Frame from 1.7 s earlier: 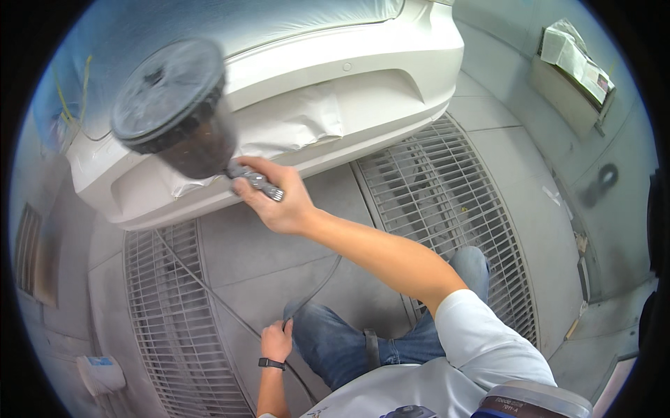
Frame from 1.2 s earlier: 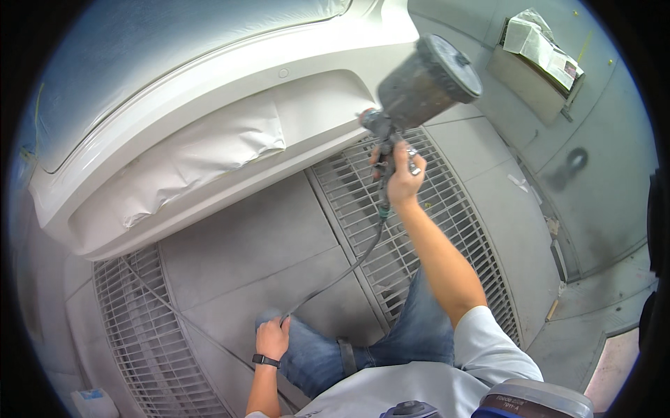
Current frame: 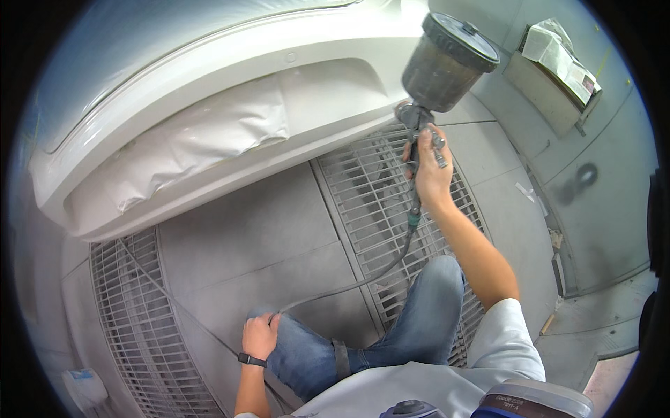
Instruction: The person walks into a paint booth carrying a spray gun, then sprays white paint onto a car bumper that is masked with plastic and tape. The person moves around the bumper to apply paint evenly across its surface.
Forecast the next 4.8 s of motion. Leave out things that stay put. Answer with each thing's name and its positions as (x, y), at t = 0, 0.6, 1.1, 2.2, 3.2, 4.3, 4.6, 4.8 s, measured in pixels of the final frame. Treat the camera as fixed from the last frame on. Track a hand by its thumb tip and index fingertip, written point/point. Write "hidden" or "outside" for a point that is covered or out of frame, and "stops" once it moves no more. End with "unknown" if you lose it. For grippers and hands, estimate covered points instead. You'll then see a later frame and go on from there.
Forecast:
paint spray gun with gray cup: (431, 96) (295, 141) (461, 109) (381, 154) (461, 125) (229, 240) (215, 247) (353, 187)
gray air hose: (340, 289) (328, 296) (389, 258) (313, 311) (396, 261) (290, 320) (288, 316) (335, 299)
left hand: (279, 316)/(273, 319) (277, 321)/(271, 324) (322, 292)/(313, 293) (268, 332)/(262, 332) (341, 299)/(332, 298) (264, 345)/(256, 343) (266, 347)/(257, 346) (291, 328)/(283, 325)
right hand: (425, 131)/(422, 126) (318, 174)/(307, 164) (467, 129)/(450, 136) (366, 199)/(375, 182) (461, 146)/(446, 148) (260, 257)/(261, 237) (251, 250)/(248, 233) (350, 217)/(346, 212)

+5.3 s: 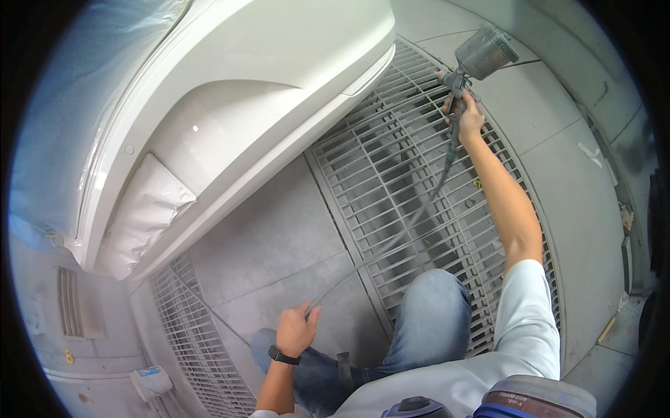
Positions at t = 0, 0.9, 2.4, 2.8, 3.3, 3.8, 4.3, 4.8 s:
paint spray gun with gray cup: (469, 71) (470, 82) outside outside outside outside outside (422, 5)
gray air hose: (385, 249) (398, 265) (480, 43) (483, 44) (471, 45) (482, 54) (484, 75) (475, 80)
left hand: (317, 308)/(309, 302) (302, 303)/(295, 300) (485, 226)/(457, 227) (498, 226)/(466, 210) (498, 224)/(462, 204) (501, 219)/(467, 200) (502, 221)/(467, 204) (499, 225)/(461, 201)
right hand: (464, 91)/(450, 96) (475, 101)/(468, 106) outside outside outside outside outside/(454, 7) (440, 5)/(429, 16)

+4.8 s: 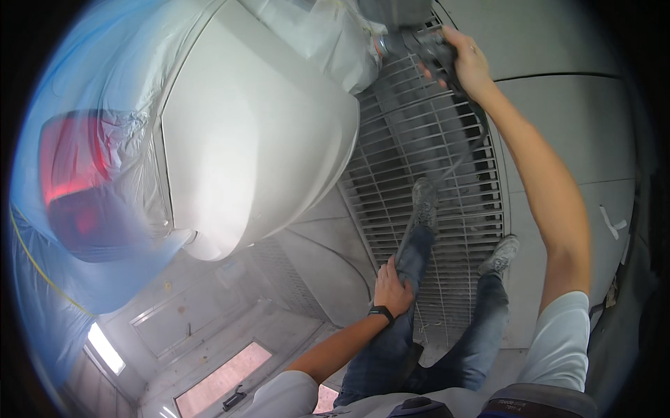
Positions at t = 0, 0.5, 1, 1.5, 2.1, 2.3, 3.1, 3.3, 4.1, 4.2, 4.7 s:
paint spray gun with gray cup: (408, 33) (450, 163) (435, 76) (423, 156) (407, 168) (399, 197) (446, 113) (445, 5) (162, 106) (173, 20) outside
gray air hose: (434, 186) (405, 260) (410, 211) (411, 241) (408, 249) (405, 253) (429, 233) (429, 208) (428, 213) (441, 184) (447, 100)
left hand: (406, 280)/(391, 257) (396, 292)/(385, 278) (385, 296)/(372, 280) (383, 294)/(373, 280) (381, 299)/(372, 283) (382, 298)/(373, 282) (399, 293)/(390, 273) (403, 288)/(393, 269) (402, 270)/(404, 259) (406, 267)/(408, 259) (445, 282)/(446, 279)
right hand: (443, 32)/(420, 52) (473, 180)/(449, 174) (461, 77)/(433, 82) (456, 164)/(435, 173) (433, 181)/(413, 190) (432, 200)/(413, 205) (488, 127)/(457, 142) (486, 41)/(451, 64) (109, 40)/(205, 71) unknown

